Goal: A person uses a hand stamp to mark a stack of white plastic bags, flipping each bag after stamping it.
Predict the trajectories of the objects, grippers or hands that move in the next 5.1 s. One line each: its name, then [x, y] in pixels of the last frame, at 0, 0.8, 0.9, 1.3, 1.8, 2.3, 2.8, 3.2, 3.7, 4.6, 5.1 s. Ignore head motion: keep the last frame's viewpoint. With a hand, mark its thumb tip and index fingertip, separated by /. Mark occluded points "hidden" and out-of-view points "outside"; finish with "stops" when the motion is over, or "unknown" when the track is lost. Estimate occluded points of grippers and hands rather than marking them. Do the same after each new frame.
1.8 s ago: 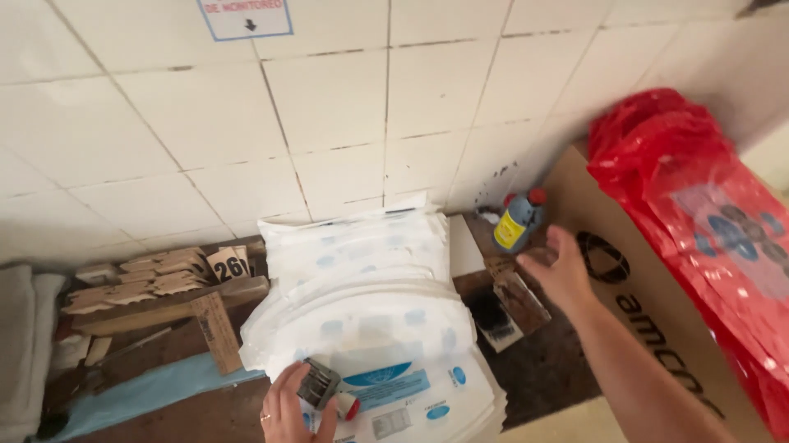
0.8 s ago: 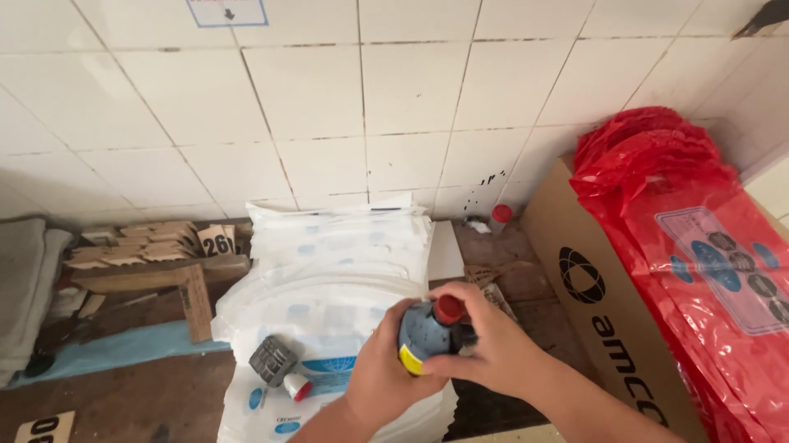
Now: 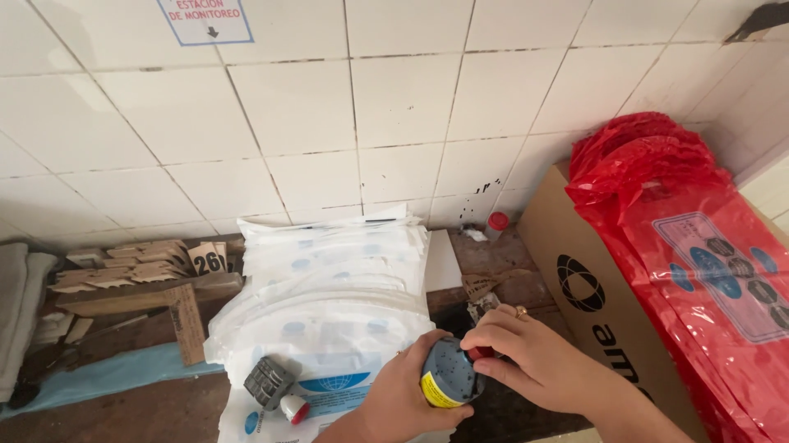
ink bottle with yellow label: [451, 372] [450, 376] [448, 376] [444, 374] [443, 373] [442, 372] [441, 372] [442, 371] [438, 366] [434, 362] [432, 362]
red bottle cap with applicator brush: [478, 352] [488, 356] [502, 344] [551, 330] [585, 331] [572, 335] [590, 338] [566, 342] [581, 316] [532, 329] [548, 319]
left hand: [474, 409]/[452, 336] [472, 413]/[447, 338] [470, 411]/[443, 337] [466, 406]/[437, 335] [465, 405]/[435, 334] [464, 405]/[434, 335] [464, 404]/[433, 335] [463, 401]/[431, 334] [459, 397]/[428, 332] [455, 391]/[423, 329] [454, 390]/[422, 329]
right hand: [477, 360]/[465, 350] [497, 359]/[471, 353] [507, 356]/[483, 339] [551, 352]/[535, 318] [585, 350]/[566, 314] [578, 361]/[558, 354] [589, 358]/[575, 332] [569, 360]/[548, 330] [583, 339]/[562, 310] [534, 342]/[514, 319] [550, 335]/[531, 307]

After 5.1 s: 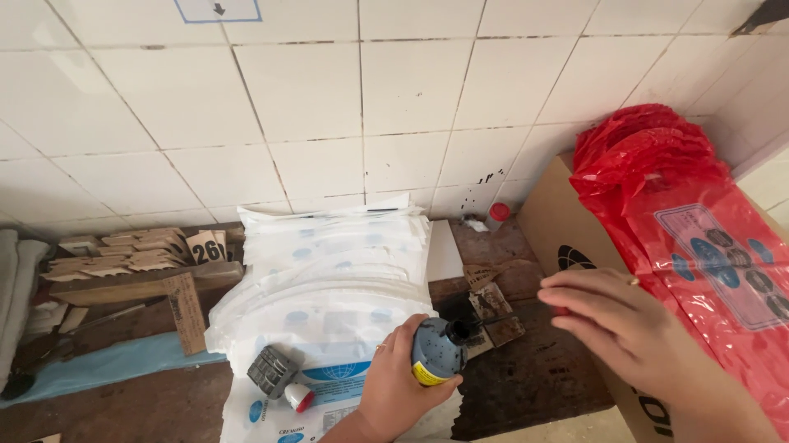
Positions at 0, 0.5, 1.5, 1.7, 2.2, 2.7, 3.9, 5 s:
ink bottle with yellow label: [439, 351] [440, 351] [442, 353] [443, 353] [442, 353] [441, 352] [441, 353] [392, 337]
red bottle cap with applicator brush: [561, 308] [549, 314] [590, 305] [555, 322] [563, 319] [582, 308] [579, 309] [501, 292]
left hand: [461, 378]/[428, 318] [463, 378]/[429, 318] [465, 379]/[433, 319] [465, 380]/[434, 319] [465, 382]/[434, 321] [461, 379]/[432, 319] [462, 382]/[433, 320] [423, 357]/[377, 308]
right hand: [563, 324]/[544, 296] [553, 331]/[533, 306] [588, 323]/[571, 294] [555, 340]/[537, 314] [563, 336]/[546, 308] [582, 324]/[567, 294] [578, 327]/[565, 299] [499, 303]/[491, 286]

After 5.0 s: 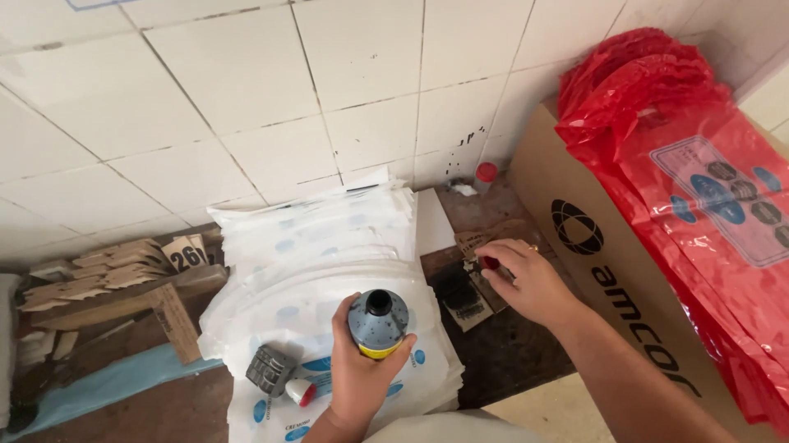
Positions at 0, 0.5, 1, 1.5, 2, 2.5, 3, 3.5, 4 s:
ink bottle with yellow label: [378, 324] [381, 323] [381, 324] [383, 326] [385, 327] [401, 333] [418, 340] [421, 343] [428, 348]
red bottle cap with applicator brush: [489, 261] [493, 257] [486, 259] [488, 262] [485, 267] [539, 270] [440, 324] [443, 328] [455, 339]
left hand: [413, 341]/[360, 295] [416, 341]/[363, 295] [416, 342]/[363, 296] [417, 343]/[365, 298] [420, 346]/[368, 299] [428, 354]/[379, 301] [439, 364]/[400, 307] [440, 365]/[405, 309] [435, 371]/[414, 314]
right hand: [489, 272]/[479, 255] [491, 265]/[482, 248] [485, 268]/[476, 251] [486, 271]/[477, 253] [486, 275]/[476, 257] [531, 287]/[521, 251] [452, 334]/[427, 316] [453, 337]/[431, 318] [441, 310]/[472, 352]

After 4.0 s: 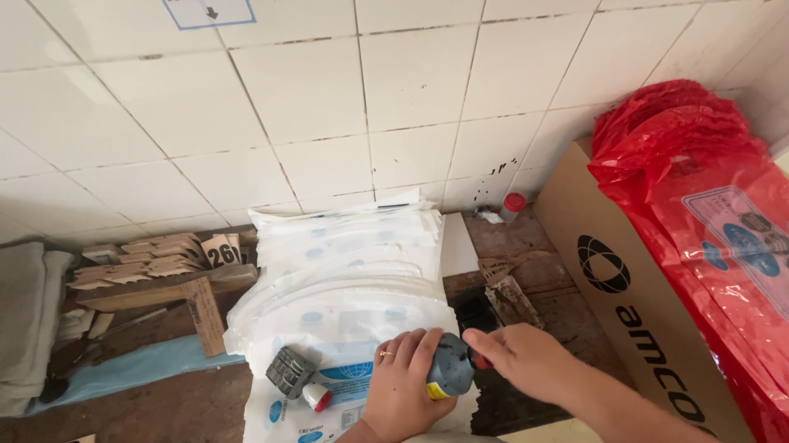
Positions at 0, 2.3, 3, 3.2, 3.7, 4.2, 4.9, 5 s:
grey hand stamp with red and white handle: [297, 378] [302, 375] [414, 364] [484, 310] [480, 294] [475, 298] [399, 355] [392, 358]
ink bottle with yellow label: [449, 367] [536, 237] stops
red bottle cap with applicator brush: [481, 358] [556, 211] stops
left hand: [456, 390]/[440, 330] [319, 370]/[272, 339] [408, 391]/[348, 341] [389, 399]/[375, 367] [385, 416]/[383, 381] [397, 409]/[403, 374] [404, 398]/[386, 355] [404, 398]/[383, 354]
right hand: [468, 328]/[495, 373] [617, 367]/[581, 340] [425, 383]/[435, 365] [483, 333]/[495, 300] [480, 298]/[480, 276] [475, 304]/[476, 279] [396, 365]/[398, 332] [387, 369]/[387, 337]

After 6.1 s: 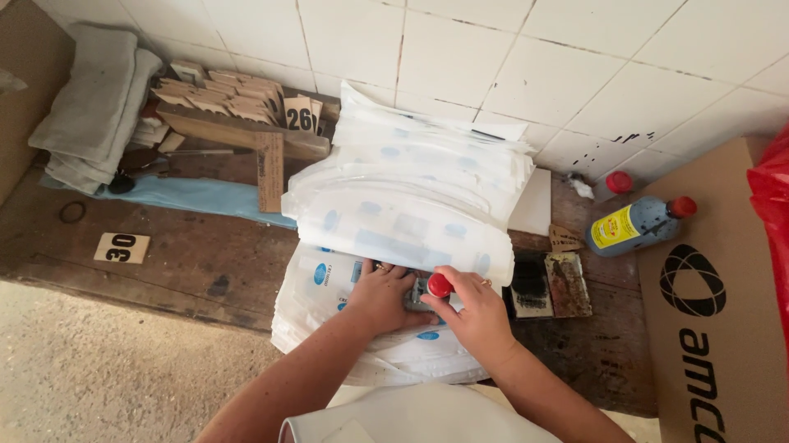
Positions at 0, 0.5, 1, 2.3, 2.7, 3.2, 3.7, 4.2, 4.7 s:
grey hand stamp with red and white handle: [429, 289] [506, 273] [603, 308] [448, 302] [454, 300] [433, 304] [547, 313] [535, 338] [448, 312]
white plastic bag with blue print: [386, 288] [386, 288] [394, 298] [401, 271] [394, 270] [392, 270] [396, 274] [396, 274] [407, 239]
white plastic bag with blue print: hidden hidden hidden [394, 327] [394, 327] [394, 327] [399, 323] [402, 315] [410, 261]
left hand: [433, 322]/[418, 278] [438, 322]/[425, 270] [381, 380]/[397, 313] [377, 325]/[382, 296] [387, 331]/[386, 285] [386, 331]/[384, 291] [379, 359]/[383, 304] [366, 325]/[372, 318] [385, 250]/[386, 255]
right hand: [426, 296]/[435, 269] [518, 283]/[537, 252] [627, 312]/[643, 290] [473, 276]/[458, 275] [457, 305]/[462, 282] [433, 313]/[443, 292] [574, 317]/[582, 292] [558, 350]/[564, 314] [444, 328]/[458, 302]

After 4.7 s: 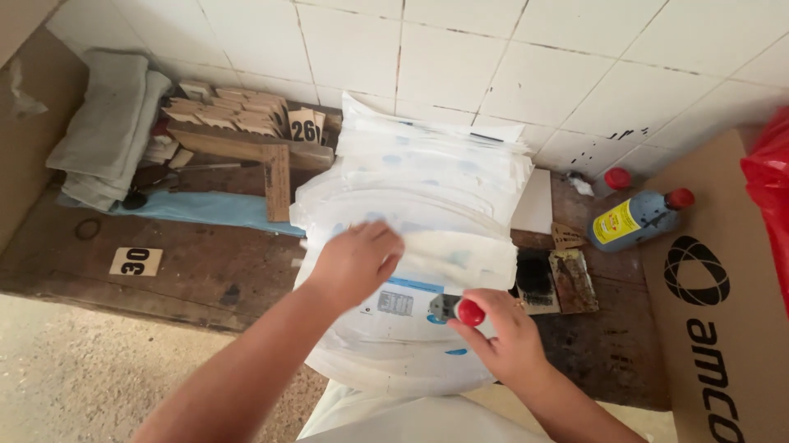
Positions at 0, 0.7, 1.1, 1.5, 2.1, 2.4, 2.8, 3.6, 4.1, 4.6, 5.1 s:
grey hand stamp with red and white handle: [456, 309] [462, 272] [469, 270] [511, 278] [525, 301] [523, 308] [436, 296] [564, 264] [548, 260] [462, 293] [449, 282]
white plastic bag with blue print: [417, 261] [406, 213] hidden hidden hidden hidden hidden hidden hidden hidden hidden
white plastic bag with blue print: [401, 305] [401, 305] [401, 305] [401, 305] [399, 283] [398, 286] [410, 249] [414, 248] [414, 248] hidden hidden
white plastic bag with blue print: hidden hidden hidden hidden hidden hidden [399, 307] [410, 301] [412, 289] [413, 249] [408, 242]
left hand: [392, 251]/[393, 256] [430, 221]/[430, 194] [430, 390]/[441, 389] [379, 338]/[392, 317] [389, 323]/[390, 322] [395, 318]/[378, 317] [401, 251]/[406, 241] [393, 315]/[379, 314] [406, 305]/[387, 299] [398, 232]/[401, 227] [377, 341]/[395, 298]
right hand: [453, 325]/[465, 298] [480, 256]/[484, 250] [495, 260]/[492, 253] [542, 269]/[538, 255] [551, 297]/[552, 272] [540, 312]/[545, 282] [432, 306]/[443, 286] [570, 269]/[579, 244] [546, 265]/[563, 240] [462, 300]/[473, 277] [447, 292]/[455, 271]

